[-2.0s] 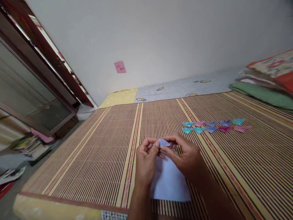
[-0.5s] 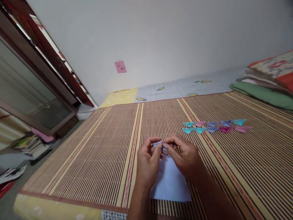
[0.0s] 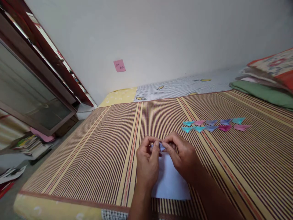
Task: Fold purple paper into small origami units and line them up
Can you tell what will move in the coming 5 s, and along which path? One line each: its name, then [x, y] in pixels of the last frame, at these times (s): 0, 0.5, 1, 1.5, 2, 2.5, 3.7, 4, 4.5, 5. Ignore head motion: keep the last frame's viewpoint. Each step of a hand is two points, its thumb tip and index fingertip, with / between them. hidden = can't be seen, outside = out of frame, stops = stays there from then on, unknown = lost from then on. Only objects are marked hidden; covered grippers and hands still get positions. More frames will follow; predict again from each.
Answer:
left hand: [158, 140]/[162, 144] [164, 143]/[163, 145] [157, 140]/[157, 143] [162, 142]/[164, 144] [162, 143]/[162, 144] [158, 142]/[161, 144] [161, 143]/[158, 145] [161, 144]/[159, 146] [163, 147]/[163, 148] [164, 147]/[165, 148]

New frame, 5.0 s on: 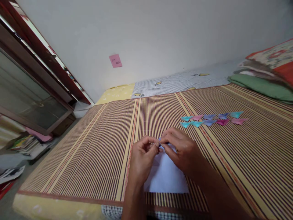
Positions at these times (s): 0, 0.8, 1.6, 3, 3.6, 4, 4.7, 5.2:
left hand: [161, 143]/[162, 144] [159, 146]/[159, 143] [155, 140]/[160, 147] [158, 144]/[165, 147] [160, 144]/[165, 146] [159, 140]/[160, 141] [155, 136]/[157, 142] [158, 138]/[157, 142]

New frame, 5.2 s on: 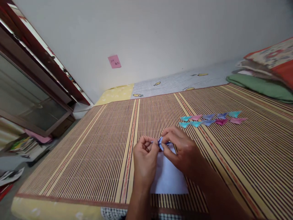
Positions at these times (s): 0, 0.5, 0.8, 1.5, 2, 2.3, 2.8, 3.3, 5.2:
left hand: [158, 139]/[157, 143] [158, 137]/[157, 139] [161, 138]/[160, 136] [159, 137]/[164, 140] [162, 139]/[162, 136] [159, 136]/[158, 135] [154, 134]/[156, 134] [155, 138]/[155, 141] unknown
right hand: [165, 141]/[164, 146] [165, 142]/[164, 146] [166, 140]/[164, 144] [166, 141]/[165, 146] [166, 141]/[164, 141] [174, 140]/[169, 137] [171, 139]/[167, 144] [168, 140]/[165, 146] [218, 114]/[214, 115]

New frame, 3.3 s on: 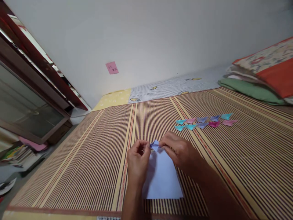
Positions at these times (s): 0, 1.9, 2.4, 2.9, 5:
right hand: [163, 144]/[161, 150] [208, 118]/[205, 119] [206, 119]/[204, 119] [205, 118]/[202, 119] [215, 117]/[211, 118]

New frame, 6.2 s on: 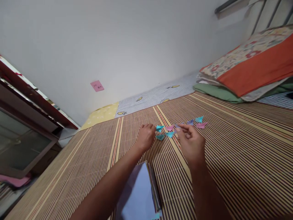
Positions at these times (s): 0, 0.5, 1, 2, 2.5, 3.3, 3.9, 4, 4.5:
left hand: [155, 131]/[155, 133] [157, 131]/[156, 127] [159, 132]/[158, 128] unknown
right hand: [177, 128]/[177, 126] [180, 128]/[179, 127] [180, 127]/[179, 127] [190, 125]/[189, 125] [187, 125]/[186, 126] [186, 126]/[186, 126] [187, 125]/[187, 128] [191, 124]/[190, 129] [168, 134]/[168, 135]

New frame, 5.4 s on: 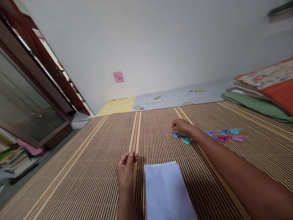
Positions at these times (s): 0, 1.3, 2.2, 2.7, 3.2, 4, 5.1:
purple square paper sheet: [167, 189] [167, 189] [167, 189] [167, 189] [165, 180] [164, 179] [171, 175]
left hand: [133, 152]/[134, 152] [139, 209]/[142, 200] [149, 206]/[151, 186] [155, 205]/[159, 192] [182, 206]/[180, 192] [179, 201]/[178, 192] [157, 179]/[153, 168]
right hand: [169, 125]/[169, 122] [184, 208]/[181, 214] [161, 207]/[158, 197] [187, 212]/outside [196, 201]/[188, 200] [192, 200]/[183, 197] [185, 176]/[183, 180]

